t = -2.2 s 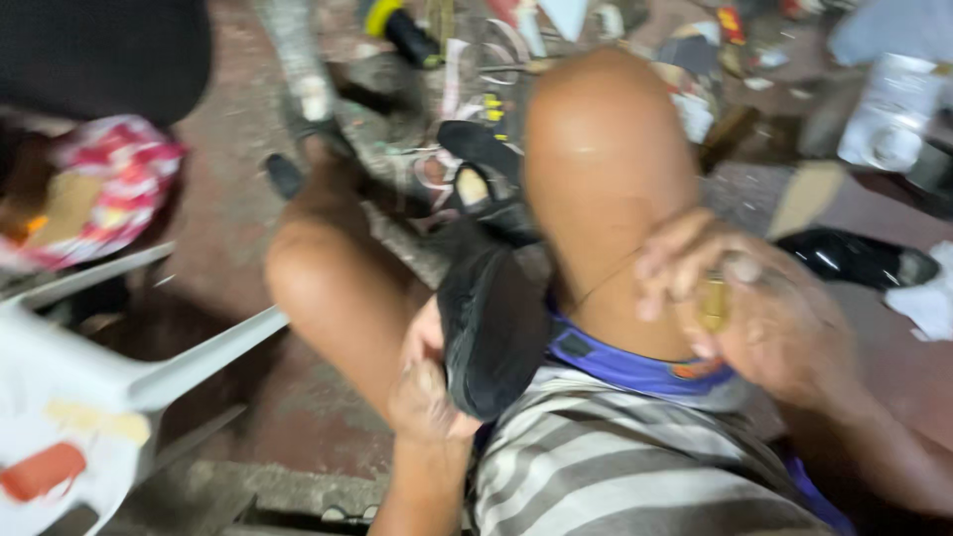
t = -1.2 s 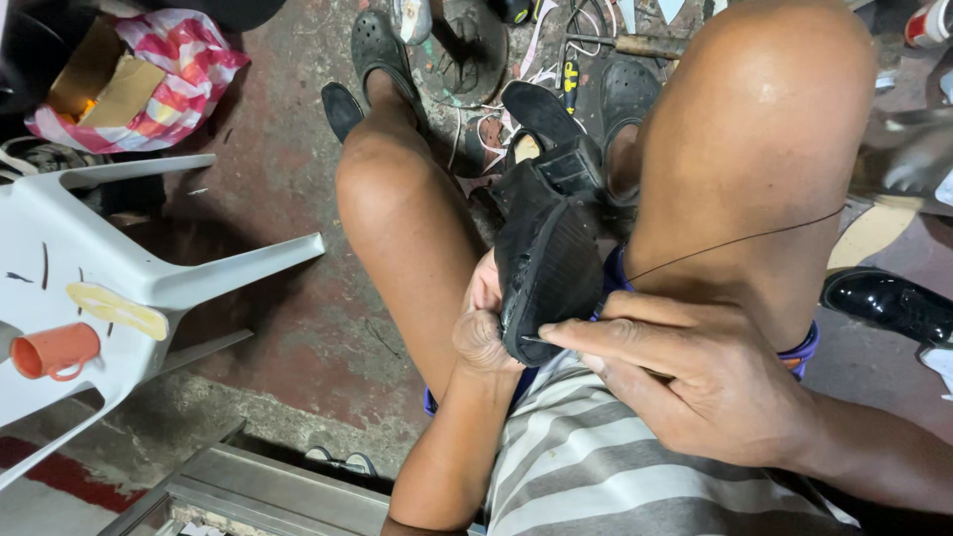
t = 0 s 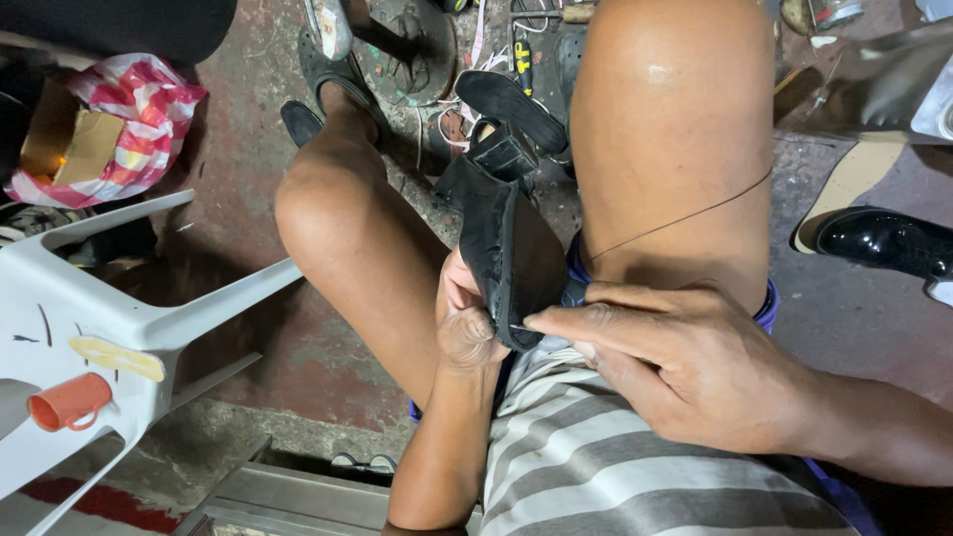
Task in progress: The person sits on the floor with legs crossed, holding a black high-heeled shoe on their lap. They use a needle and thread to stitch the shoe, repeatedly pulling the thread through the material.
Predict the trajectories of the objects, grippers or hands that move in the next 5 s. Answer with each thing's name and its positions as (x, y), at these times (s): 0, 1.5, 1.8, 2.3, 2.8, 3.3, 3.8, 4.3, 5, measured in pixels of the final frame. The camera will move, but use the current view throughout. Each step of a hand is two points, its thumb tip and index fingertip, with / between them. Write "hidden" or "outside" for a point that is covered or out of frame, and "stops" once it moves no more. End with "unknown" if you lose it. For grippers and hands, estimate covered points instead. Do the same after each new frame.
black high-heeled shoe: (503, 243) (530, 168) (522, 178) (520, 200) (551, 220) (537, 224) (535, 219) (524, 217) (518, 212)
wooden-handled stitching awl: (524, 326) hidden (673, 270) (752, 262) (834, 254) (815, 255) (748, 265) (717, 257) (691, 255)
left hand: (485, 332)/(510, 247) (670, 275)/(643, 249) (664, 273)/(642, 250) (647, 298)/(629, 268) (363, 288)/(343, 277) (565, 281)/(553, 266) (571, 251)/(571, 252) (584, 266)/(564, 276) (585, 265)/(566, 272)
right hand: (594, 352)/(541, 314) (715, 300)/(705, 262) (705, 276)/(695, 274) (708, 305)/(700, 292) (777, 266)/(762, 252) (771, 269)/(753, 257) (775, 284)/(740, 262) (772, 280)/(746, 260) (729, 307)/(703, 260)

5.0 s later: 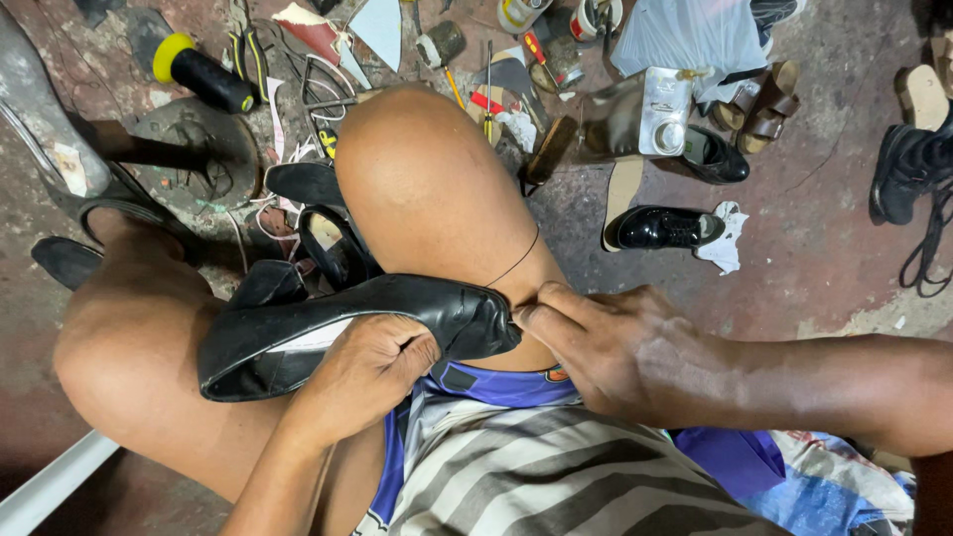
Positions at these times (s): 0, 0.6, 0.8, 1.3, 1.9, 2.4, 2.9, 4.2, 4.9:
black high-heeled shoe: (357, 317) (370, 322) (372, 321) (374, 319) (387, 323) (393, 319) (377, 315) (359, 344) (376, 333)
wooden-handled stitching awl: (518, 314) (530, 339) (538, 331) (556, 315) hidden hidden (576, 333) hidden hidden
black thread: (517, 262) (517, 262) (517, 262) (511, 262) (512, 265) (542, 253) (520, 260) (566, 367) (572, 369)
left hand: (437, 345)/(423, 355) (436, 357)/(413, 368) (438, 360)/(426, 369) (433, 354)/(429, 374) (503, 402)/(474, 382) (535, 354)/(532, 345) (475, 355)/(454, 305) (578, 389)/(559, 273) (564, 385)/(539, 290)
right hand: (560, 348)/(528, 316) (574, 351)/(554, 332) (549, 347)/(581, 325) (554, 346)/(606, 303) (590, 350)/(628, 306) (566, 411)/(543, 341) (541, 369)/(543, 357) (679, 147)/(678, 129) (588, 350)/(555, 318)

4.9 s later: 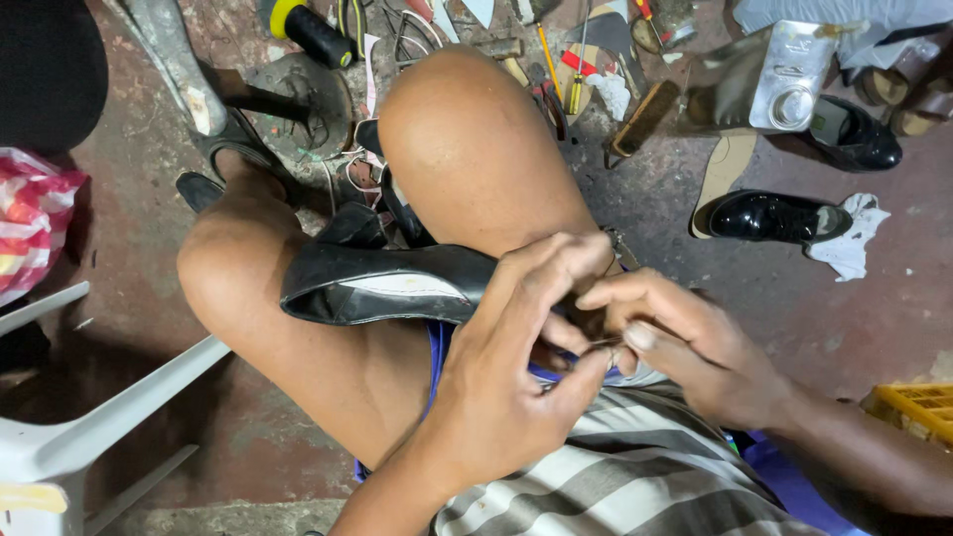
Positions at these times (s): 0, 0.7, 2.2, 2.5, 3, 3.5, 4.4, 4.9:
black high-heeled shoe: (410, 280) (422, 266) (409, 261) (418, 252) (414, 259) (422, 257) (401, 252) (393, 278)
wooden-handled stitching awl: hidden (591, 269) (588, 249) (589, 251) (640, 291) (579, 262) (595, 194) (596, 233)
black thread: (603, 345) (416, 311) (427, 266) (486, 263) (574, 258) (410, 319) (501, 247) (579, 187)
left hand: (594, 361)/(577, 258) (381, 330)/(392, 325) (427, 288)/(404, 270) (441, 273)/(428, 265) (448, 285)/(418, 310) (387, 297)/(404, 297) (454, 294)/(428, 295) (480, 364)/(485, 333)
right hand: (636, 332)/(606, 294) (549, 296)/(539, 237) (544, 281)/(530, 226) (544, 287)/(534, 230) (613, 363)/(595, 213) (534, 333)/(550, 259) (562, 217)/(575, 245) (570, 262)/(558, 292)

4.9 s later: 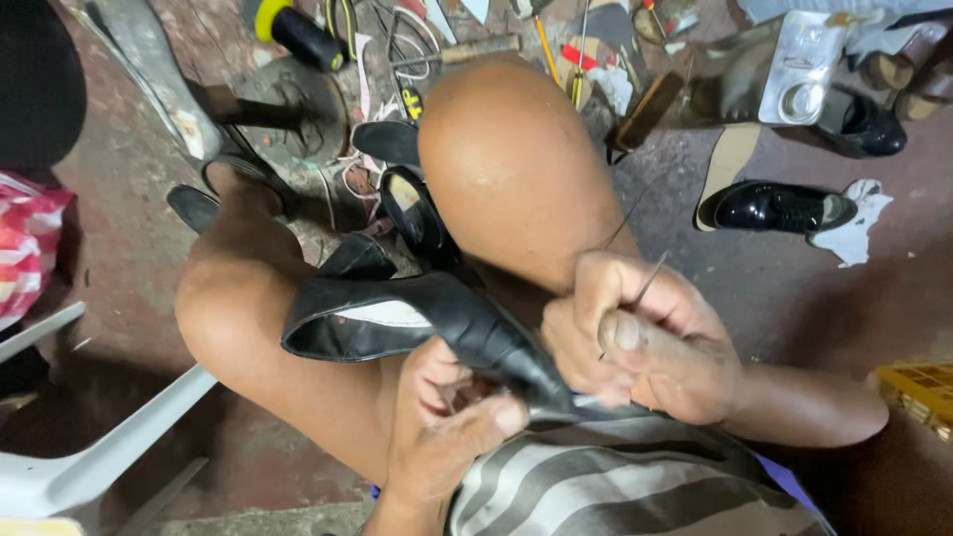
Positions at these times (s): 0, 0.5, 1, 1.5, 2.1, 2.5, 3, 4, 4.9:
black high-heeled shoe: (421, 320) (377, 387) (383, 383) (389, 361) (400, 350) (386, 337) (415, 327) (429, 319) (413, 304)
wooden-handled stitching awl: (648, 286) (602, 253) (424, 489) (382, 498) (426, 468) (451, 430) hidden hidden (584, 349)
black thread: (619, 226) (548, 302) (581, 264) stops
left hand: (517, 407)/(518, 371) (338, 502)/(360, 406) (335, 489)/(372, 372) (360, 476)/(380, 360) (400, 468)/(405, 363) (436, 447)/(419, 368) (560, 410)/(530, 380) (585, 372)/(561, 352) (571, 357)/(544, 333)
right hand: (623, 319)/(606, 344) (620, 276)/(583, 258) (498, 478)/(434, 471) (461, 500)/(395, 486) (514, 479)/(441, 456) (540, 455)/(467, 424) (631, 391)/(583, 364) (664, 381)/(602, 345) (606, 346)/(597, 341)

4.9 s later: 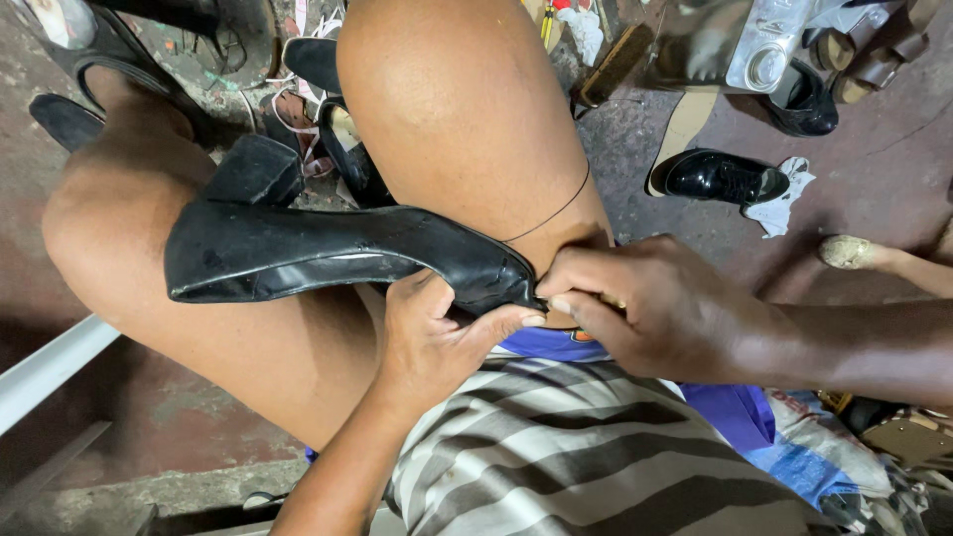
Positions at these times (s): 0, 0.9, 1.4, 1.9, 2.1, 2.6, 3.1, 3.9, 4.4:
black high-heeled shoe: (353, 247) (356, 247) (385, 259) (377, 267) (380, 256) (367, 252) (372, 252) (378, 255) (380, 253)
wooden-handled stitching awl: (548, 305) (592, 297) (617, 292) (631, 283) (583, 298) hidden hidden (623, 283) (557, 288)
left hand: (534, 313)/(505, 286) (535, 319)/(501, 294) (373, 312)/(379, 307) (494, 372)/(434, 298) (521, 338)/(453, 320) (537, 319)/(512, 294) (457, 341)/(425, 284) (431, 301)/(431, 308) (449, 293)/(441, 323)
right hand: (572, 302)/(562, 296) (571, 323)/(562, 305) (603, 299)/(584, 295) (612, 302)/(571, 289) (662, 335)/(580, 297) (599, 306)/(573, 300) (606, 300)/(588, 295) (600, 304)/(571, 290) (618, 314)/(576, 285)

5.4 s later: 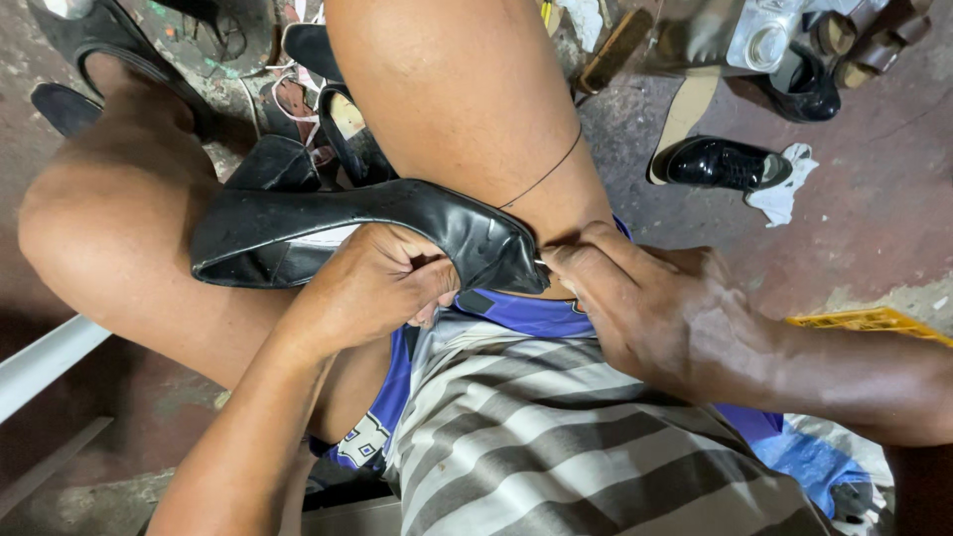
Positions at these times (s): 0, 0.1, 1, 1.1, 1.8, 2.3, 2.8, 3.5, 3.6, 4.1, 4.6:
black high-heeled shoe: (368, 223) (367, 225) (364, 228) (363, 227) (371, 226) (374, 229) (382, 233) (404, 224) (414, 222) (374, 227) (344, 241)
wooden-handled stitching awl: (543, 262) (549, 266) (544, 265) (543, 263) hidden hidden hidden hidden (630, 313) (617, 290) (705, 225)
black thread: (546, 174) (546, 174) (546, 174) (546, 174) (546, 174) (537, 174) (536, 174) (554, 166) (566, 167) (560, 164) (608, 286)
left hand: (453, 269)/(450, 299) (448, 275)/(444, 301) (450, 277)/(437, 302) (450, 278)/(437, 301) (448, 278)/(441, 298) (449, 284)/(436, 307) (415, 284)/(405, 264) (591, 273)/(591, 248) (596, 270)/(593, 256) (517, 283)/(520, 226) (584, 338)/(629, 230)
right hand: (591, 301)/(566, 254) (596, 300)/(571, 262) (586, 304)/(556, 263) (585, 302)/(556, 251) (607, 290)/(579, 274) (578, 295)/(629, 267) (635, 252)/(705, 214) (606, 317)/(656, 272) (631, 370)/(630, 305) (567, 325)/(575, 313) (711, 248)/(675, 247)

